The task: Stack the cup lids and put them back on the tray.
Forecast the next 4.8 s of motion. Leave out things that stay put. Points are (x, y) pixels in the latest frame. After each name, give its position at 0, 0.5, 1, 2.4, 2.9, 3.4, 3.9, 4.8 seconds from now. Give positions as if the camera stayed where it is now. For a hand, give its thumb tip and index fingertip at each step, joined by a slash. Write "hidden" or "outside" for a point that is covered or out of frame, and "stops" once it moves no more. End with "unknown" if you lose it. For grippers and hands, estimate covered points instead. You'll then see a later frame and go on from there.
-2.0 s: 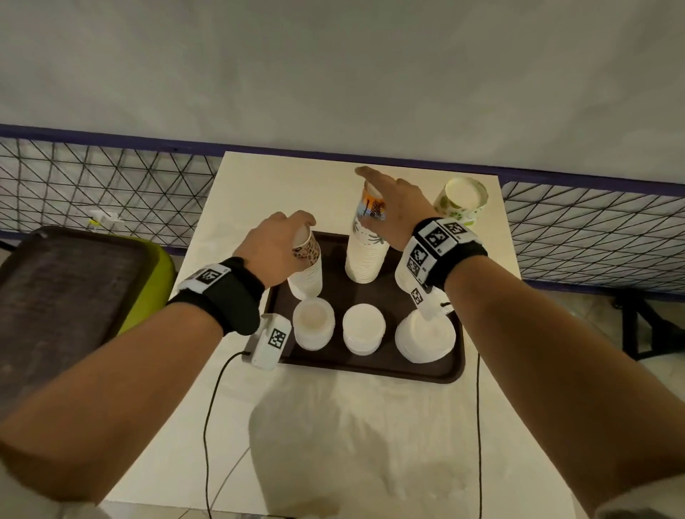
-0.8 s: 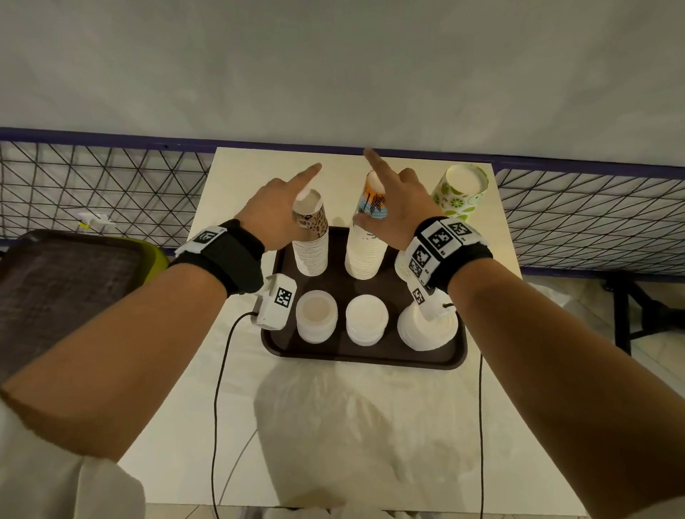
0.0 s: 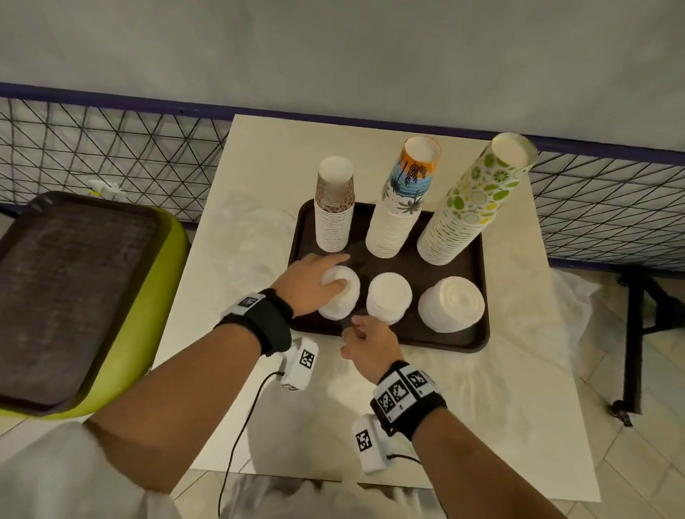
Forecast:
stack of small translucent white lids: (339, 292) (325, 290) (319, 272) (324, 265) (323, 263) (321, 262) (323, 262) (328, 261)
left hand: (345, 281)/(347, 256) (321, 279)/(322, 264) (318, 263)/(312, 253) (321, 253)/(315, 254) (318, 253)/(316, 260) (315, 255)/(312, 260) (318, 249)/(314, 244) (326, 250)/(320, 255)
right hand: (346, 331)/(351, 320) (327, 305)/(323, 312) (322, 264)/(322, 286) (333, 263)/(344, 265) (328, 259)/(339, 261) (332, 269)/(348, 266) (312, 290)/(346, 258) (314, 284)/(349, 270)

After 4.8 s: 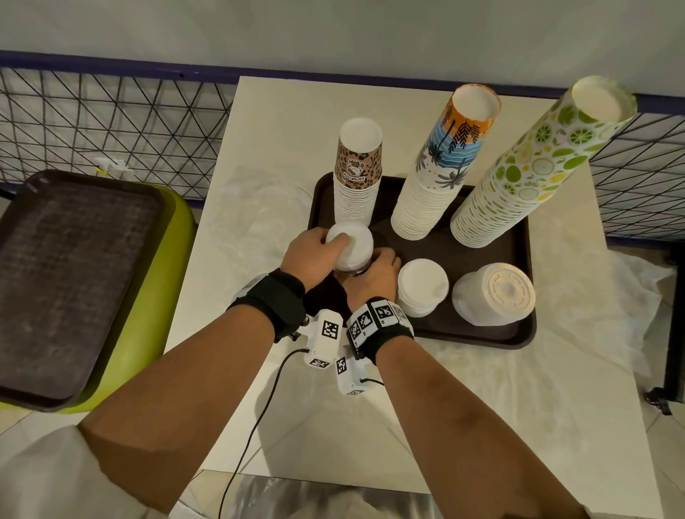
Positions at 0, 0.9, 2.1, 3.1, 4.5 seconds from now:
stack of medium white lids: (422, 287) (422, 287) (418, 285) (413, 275) (416, 249)
left hand: (348, 233)/(340, 238) (344, 232)/(333, 230) (406, 281)/(404, 290) (420, 268)/(411, 277) (422, 245)/(407, 234)
right hand: (333, 271)/(372, 254) (339, 278)/(381, 249) (421, 283)/(436, 252) (427, 271)/(433, 266) (438, 238)/(430, 228)

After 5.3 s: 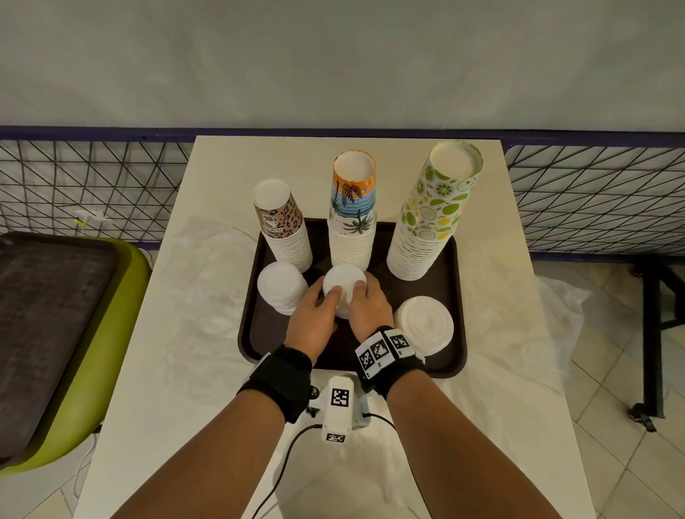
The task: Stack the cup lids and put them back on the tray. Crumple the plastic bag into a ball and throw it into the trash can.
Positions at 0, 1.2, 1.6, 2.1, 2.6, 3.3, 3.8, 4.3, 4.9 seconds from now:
stack of large white lids: (424, 325) (421, 317) (419, 301) stops
clear plastic bag: (532, 319) (532, 319) (532, 319) (532, 319) (541, 322) (619, 301) (447, 379) (542, 365) (400, 422)
left hand: (340, 288)/(332, 273) (427, 312)/(412, 324) (425, 296)/(408, 301) (412, 295)/(407, 301) (450, 455)/(462, 409) (446, 417)/(446, 378) (436, 416)/(441, 389) (400, 379)/(416, 366) (326, 404)/(333, 381)
right hand: (360, 279)/(363, 270) (431, 312)/(435, 300) (429, 294)/(434, 282) (435, 290)/(439, 280) (512, 325)/(510, 322) outside (457, 428)/(474, 407) (554, 402)/(574, 423) (422, 458)/(415, 383)

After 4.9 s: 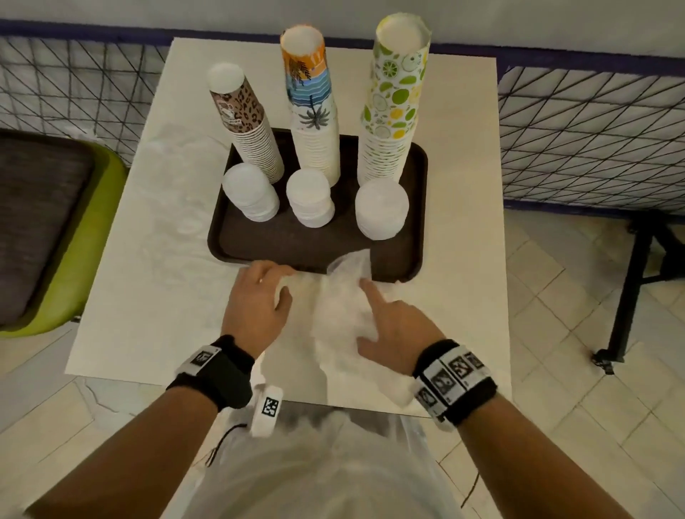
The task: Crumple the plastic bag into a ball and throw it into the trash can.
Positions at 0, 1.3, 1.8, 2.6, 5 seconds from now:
clear plastic bag: (342, 310) (132, 267) (100, 319) (199, 258) (53, 120)
left hand: (279, 294)/(288, 275) (133, 242)/(171, 239) (96, 323)/(93, 292) (197, 268)/(182, 217) (47, 123)/(101, 117)
right hand: (355, 338)/(359, 277) (128, 272)/(140, 261) (201, 307)/(200, 272) (246, 267)/(244, 258) unknown

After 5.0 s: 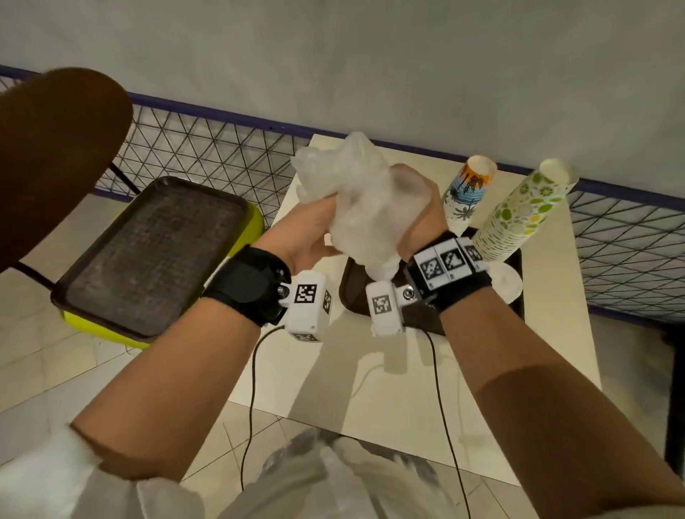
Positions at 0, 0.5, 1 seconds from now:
clear plastic bag: (362, 198) (376, 188) (636, 331)
left hand: (363, 200)/(366, 197) (398, 192)/(397, 184) (653, 380)/(633, 300)

